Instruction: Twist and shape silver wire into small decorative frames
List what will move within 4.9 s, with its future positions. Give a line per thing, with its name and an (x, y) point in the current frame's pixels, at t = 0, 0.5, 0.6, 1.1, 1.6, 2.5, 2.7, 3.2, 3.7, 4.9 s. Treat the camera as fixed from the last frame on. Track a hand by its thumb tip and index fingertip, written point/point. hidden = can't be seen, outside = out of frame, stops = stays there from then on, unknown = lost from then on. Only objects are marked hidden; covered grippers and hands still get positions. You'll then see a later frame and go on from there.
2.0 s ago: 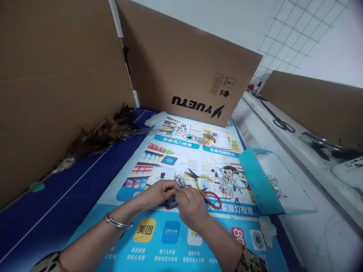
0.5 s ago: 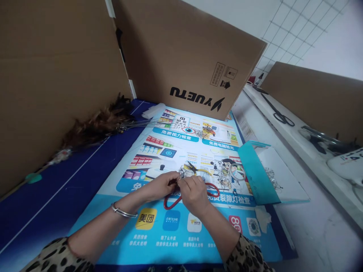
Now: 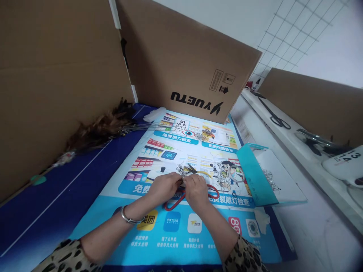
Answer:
left hand: (178, 181)/(181, 183) (179, 181)/(176, 186) (179, 181)/(177, 186) (178, 181)/(176, 185) (180, 179)/(174, 187) (179, 175)/(178, 179) (178, 179)/(179, 183) (179, 184)/(180, 187) stops
right hand: (187, 182)/(185, 181) (186, 182)/(184, 181) (186, 182)/(184, 182) (182, 190)/(181, 189) (180, 189)/(178, 189) (170, 202)/(170, 203) (179, 192)/(178, 193) (188, 183)/(186, 181) (187, 183)/(185, 183) (187, 180)/(188, 184)

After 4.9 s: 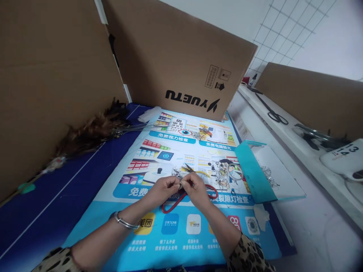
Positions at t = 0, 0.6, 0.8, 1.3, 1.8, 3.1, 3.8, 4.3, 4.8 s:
left hand: (180, 185)/(175, 190) (178, 186)/(175, 192) (178, 186)/(174, 192) (176, 185)/(176, 189) (176, 186)/(178, 188) (176, 186)/(180, 189) (180, 182)/(178, 187) (179, 179)/(179, 183) (176, 174)/(175, 179)
right hand: (184, 181)/(184, 185) (183, 182)/(182, 185) (183, 182)/(179, 183) (180, 185)/(178, 185) (182, 185)/(180, 185) (182, 186)/(180, 184) (177, 191)/(179, 182) (180, 187)/(179, 188) (168, 205)/(168, 209)

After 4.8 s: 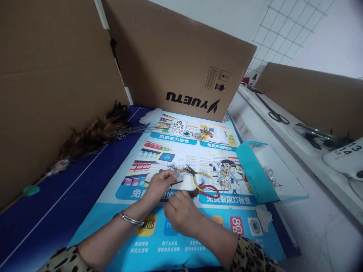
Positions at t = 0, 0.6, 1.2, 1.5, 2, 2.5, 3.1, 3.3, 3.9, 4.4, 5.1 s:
left hand: (177, 175)/(177, 180) (177, 185)/(178, 189) (178, 188)/(179, 191) (179, 188)/(178, 192) (177, 188)/(177, 193) (177, 187)/(178, 191) stops
right hand: (169, 207)/(170, 210) (183, 187)/(181, 188) (187, 185)/(185, 189) (186, 185)/(184, 187) (185, 186)/(184, 187) (183, 188)/(179, 185) (185, 186)/(181, 188) (186, 185)/(183, 188) (186, 185)/(184, 187) (184, 185)/(179, 185) (186, 187)/(181, 188)

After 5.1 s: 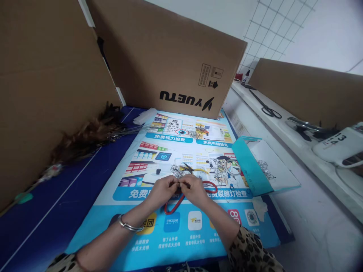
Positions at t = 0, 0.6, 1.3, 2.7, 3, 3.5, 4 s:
left hand: (177, 184)/(177, 187) (175, 186)/(177, 189) (175, 184)/(177, 186) (177, 178)/(175, 184) (177, 177)/(176, 182) (177, 176)/(176, 181) (176, 180)/(175, 185)
right hand: (183, 184)/(178, 185) (181, 185)/(178, 186) (182, 182)/(180, 183) (179, 186)/(179, 185) (173, 193)/(174, 193) (159, 220)/(162, 220) (183, 181)/(182, 183)

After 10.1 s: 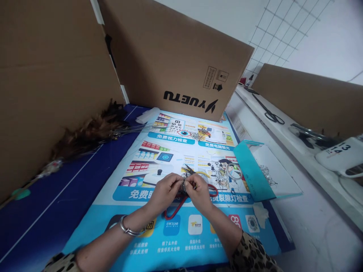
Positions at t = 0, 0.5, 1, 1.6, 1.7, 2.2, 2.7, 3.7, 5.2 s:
left hand: (180, 180)/(184, 183) (180, 182)/(181, 185) (179, 183)/(180, 186) (180, 185)/(181, 186) (180, 185)/(181, 186) (178, 180)/(178, 183) (181, 183)/(183, 186) (174, 183)/(177, 184) (175, 181)/(182, 171)

